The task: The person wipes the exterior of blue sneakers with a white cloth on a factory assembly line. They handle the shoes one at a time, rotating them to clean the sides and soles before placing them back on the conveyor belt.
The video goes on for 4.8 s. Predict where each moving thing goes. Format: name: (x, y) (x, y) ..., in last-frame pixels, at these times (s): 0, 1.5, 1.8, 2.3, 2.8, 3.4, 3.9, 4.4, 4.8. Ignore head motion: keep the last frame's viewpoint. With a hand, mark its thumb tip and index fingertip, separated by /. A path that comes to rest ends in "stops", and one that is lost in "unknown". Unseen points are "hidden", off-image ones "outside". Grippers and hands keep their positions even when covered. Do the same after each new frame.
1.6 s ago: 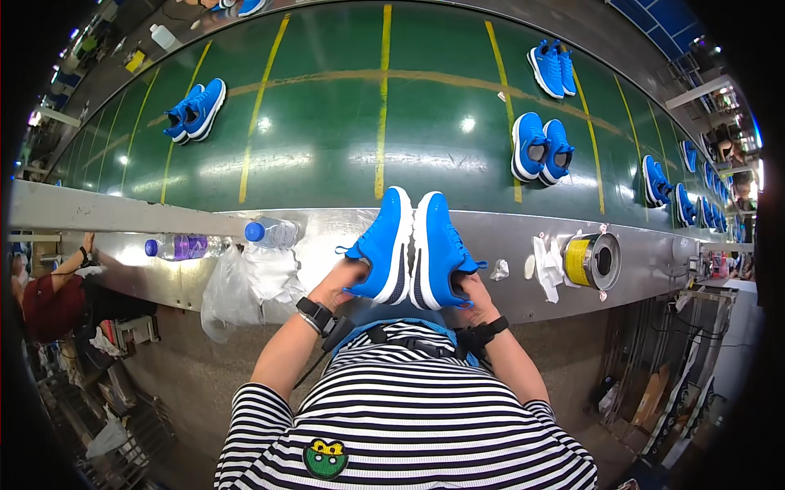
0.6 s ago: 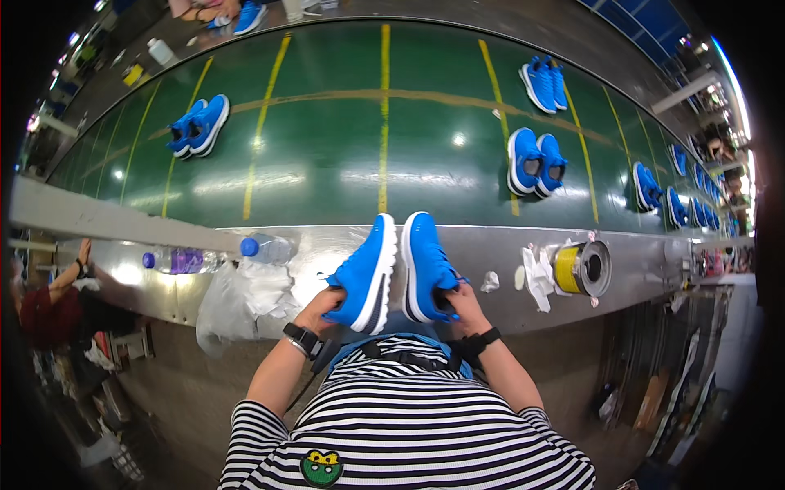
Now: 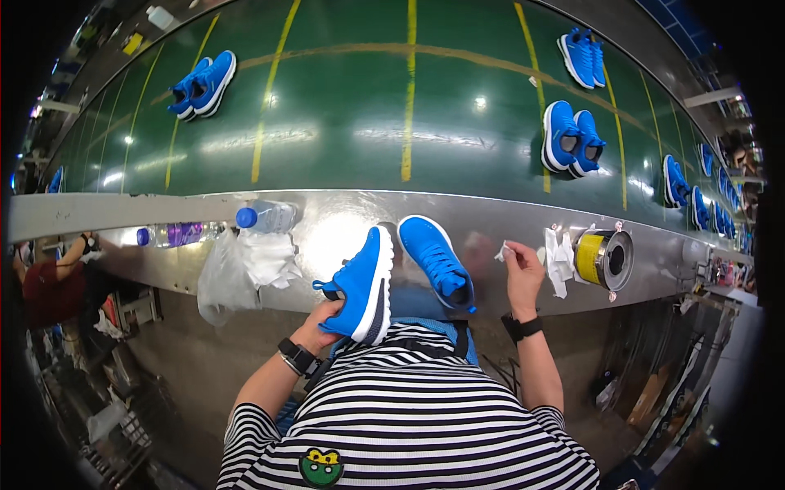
blue sneaker with white sole: (363, 287) (369, 299) (369, 300) (372, 301) (374, 301) (352, 261) (359, 256) (363, 248) (373, 247)
blue sneaker with white sole: (435, 261) (435, 261) (435, 261) (435, 261) (435, 261) (435, 261) (435, 258) (442, 244) (442, 246)
small white cloth: (503, 252) (386, 243) (371, 240) (379, 244) (372, 238) (455, 233) (484, 243) stops
left hand: (347, 300)/(361, 297) (358, 320)/(366, 305) (359, 319)/(366, 303) (362, 323)/(368, 303) (363, 323)/(368, 303) (344, 288)/(348, 275) (346, 278)/(346, 267) (349, 274)/(354, 262) (357, 279)/(350, 232)
right hand: (504, 252)/(504, 245) (390, 235)/(385, 235) (376, 233)/(374, 232) (384, 241)/(383, 241) (380, 238)/(381, 238) (460, 234)/(458, 229) (458, 279)/(454, 250) (453, 270)/(444, 254) (450, 273)/(444, 253)

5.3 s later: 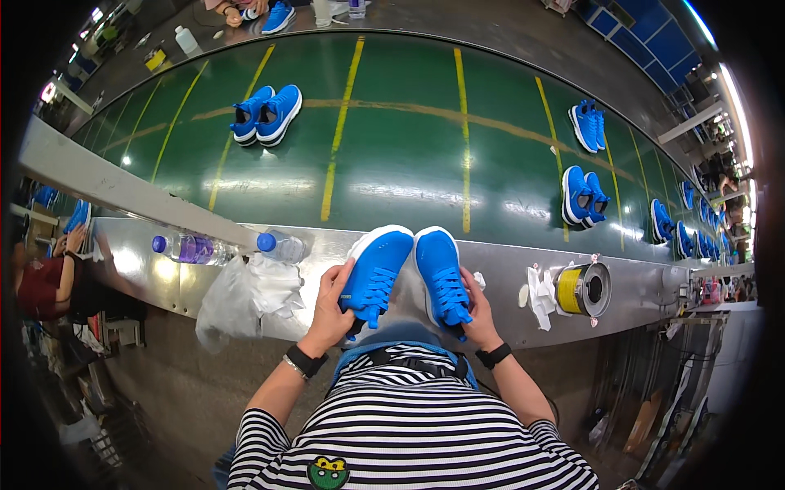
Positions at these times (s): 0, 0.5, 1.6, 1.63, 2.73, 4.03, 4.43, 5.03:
blue sneaker with white sole: (375, 274) (366, 275) (365, 287) (364, 288) (350, 272) stops
blue sneaker with white sole: (443, 277) (435, 273) (424, 284) (423, 284) (431, 269) (421, 279) (423, 278) (412, 281)
small white cloth: (480, 281) (480, 281) (480, 281) (480, 281) (480, 281) (445, 300) (445, 308) (487, 291)
left hand: (351, 306)/(348, 259) (350, 309)/(337, 264) (342, 270)/(351, 280) (341, 268)/(351, 279) (403, 278)/(375, 246) (424, 288)/(394, 258) (425, 288)/(395, 258) (359, 288)/(335, 262)
right hand: (450, 302)/(460, 269) (450, 309)/(461, 270) (447, 267)/(430, 277) (448, 266)/(430, 276) (453, 268)/(433, 270) (448, 302)/(445, 299) (451, 311)/(448, 309) (433, 300)/(437, 275)

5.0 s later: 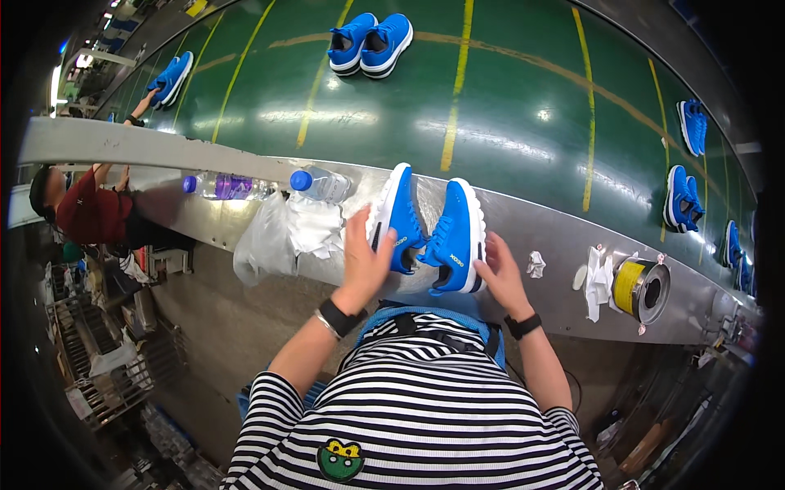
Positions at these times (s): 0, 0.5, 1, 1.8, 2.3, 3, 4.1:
blue sneaker with white sole: (395, 218) (409, 201) (451, 179) (511, 127) stops
blue sneaker with white sole: (456, 238) (495, 228) (511, 204) (563, 186) (482, 219) (446, 242) (473, 228)
small white cloth: (536, 263) (536, 263) (536, 263) (536, 263) (534, 261) (474, 232) (477, 254)
left hand: (397, 237)/(374, 207) (381, 186)/(408, 192) (427, 172)/(457, 178) (489, 123)/(477, 102) (479, 243)/(487, 199) (458, 243)/(457, 200) (459, 259)/(464, 228)
right hand: (477, 262)/(487, 234) (523, 226)/(500, 217) (536, 210)/(513, 198) (587, 190)/(566, 175) (541, 258)/(545, 246) (483, 238)/(485, 230) (487, 253)/(484, 245)

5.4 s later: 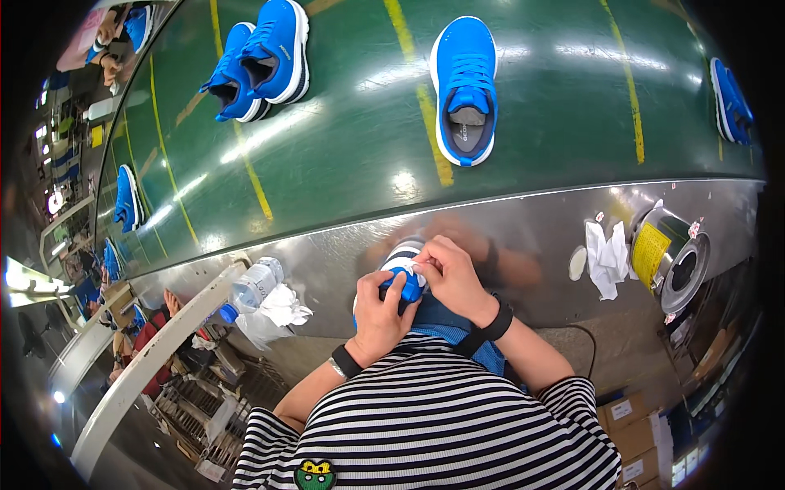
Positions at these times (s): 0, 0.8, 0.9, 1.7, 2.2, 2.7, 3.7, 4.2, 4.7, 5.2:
blue sneaker with white sole: (400, 276) (411, 278) (411, 278) (648, 144) (645, 151) stops
blue sneaker with white sole: (233, 73) (233, 73) (233, 73) (233, 73) (233, 73) (291, 90) (374, 255) (376, 283) (363, 294) (353, 301)
blue sneaker with white sole: (277, 51) (277, 51) (277, 51) (277, 51) (277, 51) (356, 86) (428, 242) (440, 278) (440, 299) (440, 308)
small white cloth: (420, 274) (422, 312) (421, 322) (503, 269) (505, 268) (544, 250) stops
left hand: (413, 300)/(402, 274) (410, 295)/(396, 276) (410, 296)/(395, 276) (582, 198)/(607, 202) (362, 91)/(371, 45) (355, 167)/(337, 138) (378, 279)/(371, 247) (379, 303)/(382, 275) (378, 307)/(381, 281) (361, 300)/(367, 274)
right hand: (419, 264)/(421, 262) (431, 294)/(433, 294) (430, 305)/(431, 304) (504, 271)/(510, 268) (508, 270)/(511, 269) (548, 263)/(555, 249) (438, 272)/(458, 230) (459, 297)/(463, 258) (466, 312)/(461, 288) (464, 319)/(466, 272)

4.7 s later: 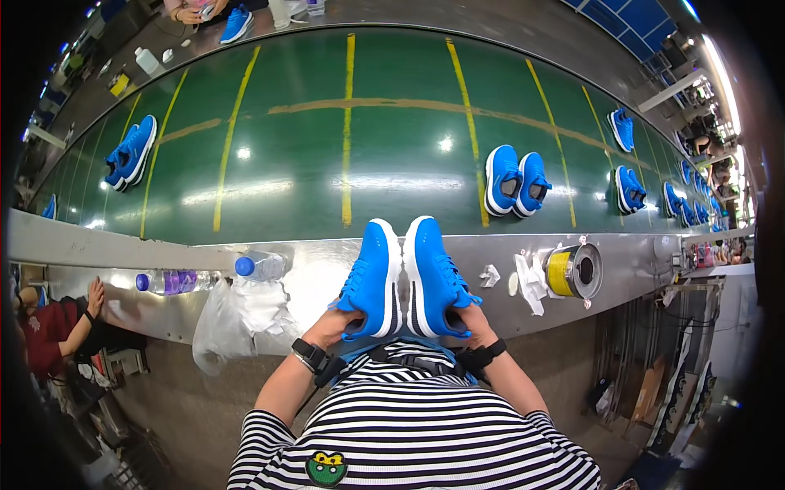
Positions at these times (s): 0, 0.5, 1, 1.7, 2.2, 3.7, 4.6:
blue sneaker with white sole: (373, 281) (364, 286) (357, 287) (345, 287) (352, 280) (358, 286) (354, 255)
blue sneaker with white sole: (435, 279) (435, 285) (437, 287) (434, 285) (420, 273) (415, 282) (411, 253)
left hand: (365, 314)/(368, 296) (356, 302)/(359, 286) (349, 300)/(346, 273) (329, 299)/(319, 270) (334, 304)/(323, 271) (330, 274)/(345, 288) (327, 248)/(350, 246)
right hand: (447, 300)/(441, 286) (449, 300)/(444, 275) (451, 305)/(449, 273) (465, 304)/(463, 273) (441, 301)/(451, 266) (440, 271)/(427, 275) (433, 242)/(410, 243)

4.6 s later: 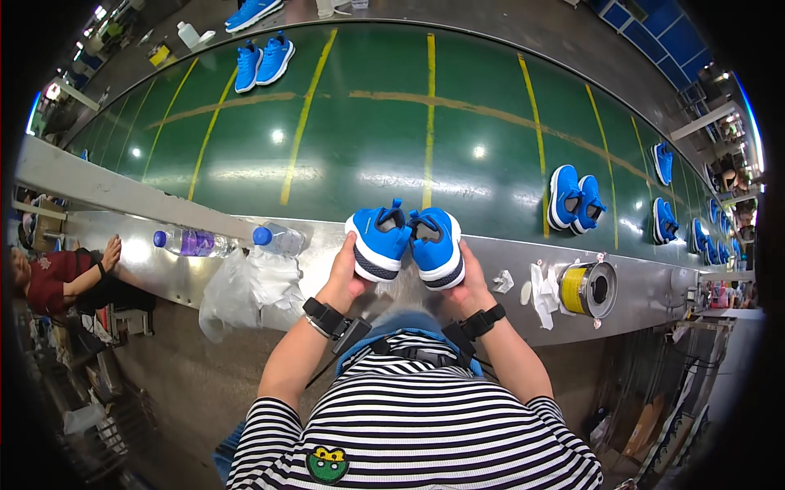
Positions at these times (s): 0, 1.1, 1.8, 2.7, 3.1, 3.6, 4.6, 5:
blue sneaker with white sole: (380, 240) (374, 252) (378, 253) (372, 299) (378, 303) stops
blue sneaker with white sole: (437, 246) (420, 254) (433, 255) (425, 271) stops
small white cloth: (502, 282) (502, 282) (502, 282) (502, 284) (389, 308) (389, 295) (387, 249) (386, 271)
left hand: (352, 231)/(375, 232) (365, 277)/(368, 264) (363, 285)/(371, 275) (362, 313)/(372, 312) (368, 324)/(373, 319) stops
right hand: (460, 239)/(436, 237) (430, 273)/(424, 262) (449, 274)/(437, 269) (503, 285)/(504, 277) (400, 313)/(395, 309) (397, 304)/(394, 303) (398, 252)/(395, 248) (398, 275)/(396, 273)

